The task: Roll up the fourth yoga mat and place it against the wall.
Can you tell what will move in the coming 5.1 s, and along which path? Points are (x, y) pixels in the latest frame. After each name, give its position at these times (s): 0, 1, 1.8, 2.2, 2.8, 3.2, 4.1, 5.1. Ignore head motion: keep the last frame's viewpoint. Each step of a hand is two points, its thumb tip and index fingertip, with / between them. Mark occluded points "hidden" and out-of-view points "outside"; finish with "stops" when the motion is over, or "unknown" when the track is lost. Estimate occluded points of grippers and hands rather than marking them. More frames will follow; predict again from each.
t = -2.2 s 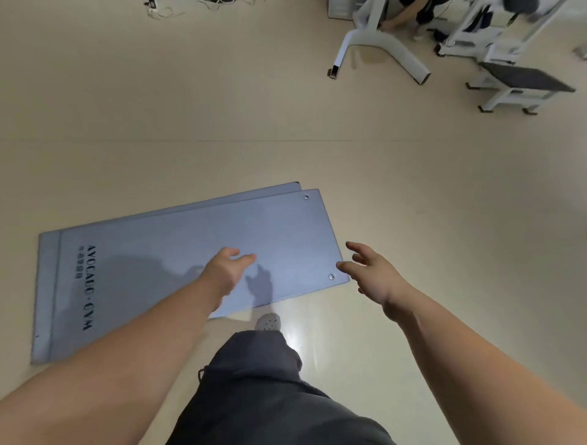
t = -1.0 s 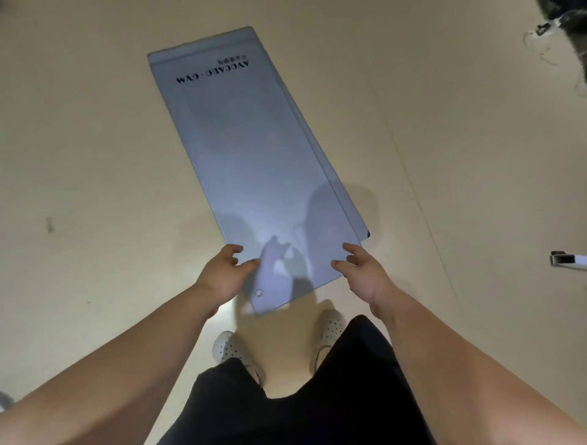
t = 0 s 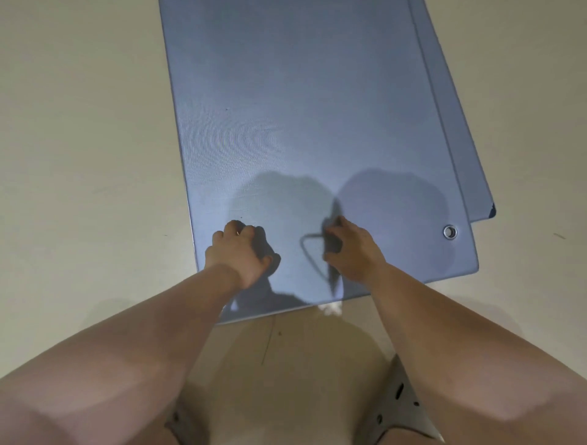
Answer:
blue-grey yoga mat with black underside: (307, 92) (307, 117) (290, 116) (285, 107) (276, 100) (271, 92) (278, 102) (268, 106)
left hand: (269, 253)/(253, 229) (279, 310)/(285, 265) (273, 281)/(270, 266) (263, 261)/(258, 257) (255, 241)/(246, 240) (248, 202)/(240, 213) (264, 257)/(265, 225) (247, 266)/(252, 257)
right hand: (325, 255)/(327, 229) (349, 294)/(320, 262) (325, 294)/(319, 262) (324, 242)/(343, 250) (302, 263)/(315, 253) (313, 260)/(308, 209) (317, 255)/(307, 218) (299, 263)/(308, 234)

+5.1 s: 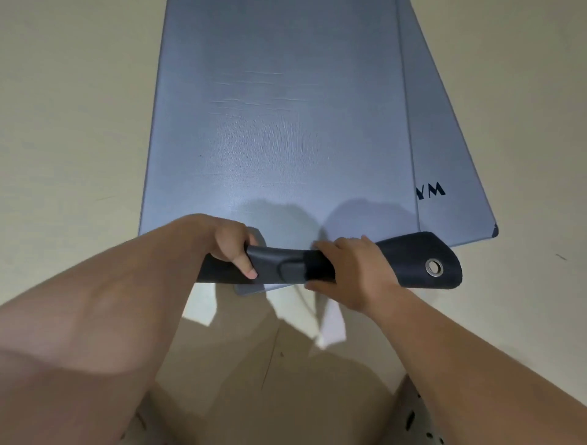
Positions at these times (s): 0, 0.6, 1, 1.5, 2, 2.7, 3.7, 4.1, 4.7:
blue-grey yoga mat with black underside: (280, 119) (284, 120) (282, 125) (285, 125) (285, 127) (283, 124) (287, 94) (287, 84) (291, 119)
left hand: (252, 280)/(257, 271) (256, 252)/(259, 213) (248, 256)/(269, 217) (275, 267)/(273, 219) (272, 286)/(273, 226) (288, 246)/(282, 186) (294, 218)/(284, 154) (273, 189)/(285, 136) (278, 242)/(286, 202)
right hand: (307, 278)/(315, 248) (304, 237)/(316, 218) (301, 256)/(308, 218) (318, 255)/(301, 212) (317, 253)/(300, 230) (320, 251)/(309, 200) (326, 203)/(309, 145) (325, 192)/(304, 133) (322, 248)/(311, 183)

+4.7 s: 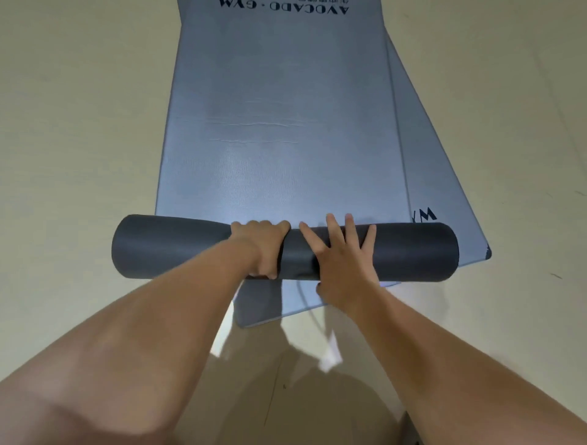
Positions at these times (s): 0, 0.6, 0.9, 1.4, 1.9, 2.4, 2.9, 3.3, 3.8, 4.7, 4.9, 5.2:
blue-grey yoga mat with black underside: (284, 161) (287, 154) (286, 154) (285, 175) (286, 177) (289, 162) (292, 149) (294, 163) (297, 216) (297, 194) (298, 185) (298, 170)
left hand: (276, 275)/(283, 235) (287, 273)/(275, 215) (280, 247)/(277, 194) (281, 295)/(270, 250) (301, 271)/(281, 211) (305, 248)/(285, 172) (264, 210)/(280, 158) (266, 227)/(281, 184) (277, 287)/(287, 251) (299, 279)/(281, 221) (304, 248)/(283, 187) (299, 225)/(284, 145)
right hand: (318, 279)/(305, 218) (302, 270)/(308, 193) (319, 241)/(305, 190) (317, 266)/(296, 224) (319, 260)/(307, 201) (305, 258)/(310, 193) (310, 222)/(305, 154) (311, 236)/(306, 178) (318, 296)/(308, 230) (302, 256)/(313, 176) (298, 238)/(315, 173) (308, 239)/(319, 159)

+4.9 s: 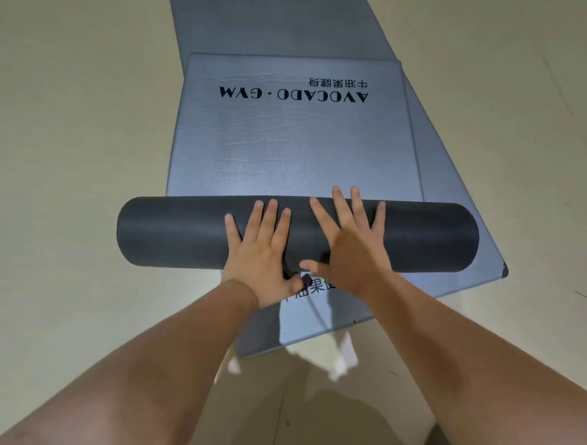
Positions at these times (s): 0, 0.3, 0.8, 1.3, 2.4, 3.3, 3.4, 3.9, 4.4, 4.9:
blue-grey yoga mat with black underside: (297, 206) (297, 190) (295, 181) (294, 213) (290, 236) (291, 193) (291, 193) (291, 256) (287, 263) (284, 236)
left hand: (305, 275)/(282, 208) (299, 249)/(282, 164) (291, 229)/(288, 158) (286, 268)/(290, 209) (275, 258)/(270, 213) (290, 245)/(279, 162) (279, 235)/(278, 157) (274, 293)/(282, 240) (277, 292)/(285, 217) (290, 308)/(266, 219)
right hand: (298, 264)/(315, 193) (310, 262)/(319, 178) (318, 230)/(308, 159) (325, 259)/(306, 199) (286, 234)/(305, 191) (302, 234)/(296, 154) (303, 230)/(295, 156) (313, 290)/(295, 224) (302, 318)/(319, 230) (294, 269)/(313, 183)

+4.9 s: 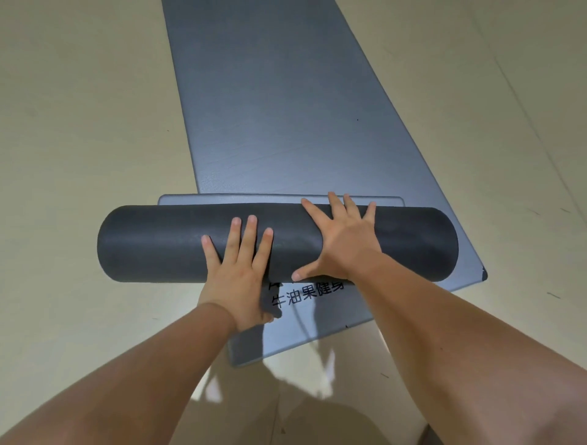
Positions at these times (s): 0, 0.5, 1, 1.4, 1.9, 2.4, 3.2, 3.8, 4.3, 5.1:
blue-grey yoga mat with black underside: (279, 242) (280, 206) (282, 195) (285, 218) (280, 267) (308, 253) hidden hidden hidden hidden
left hand: (285, 312)/(261, 226) (279, 240)/(268, 162) (269, 214)/(252, 164) (252, 241)/(249, 221) (261, 252)/(235, 226) (292, 233)/(277, 241) unknown
right hand: (289, 273)/(306, 192) (294, 259)/(274, 182) (292, 224)/(274, 155) (277, 242)/(277, 181) (261, 255)/(291, 217) (292, 240)/(300, 213) unknown

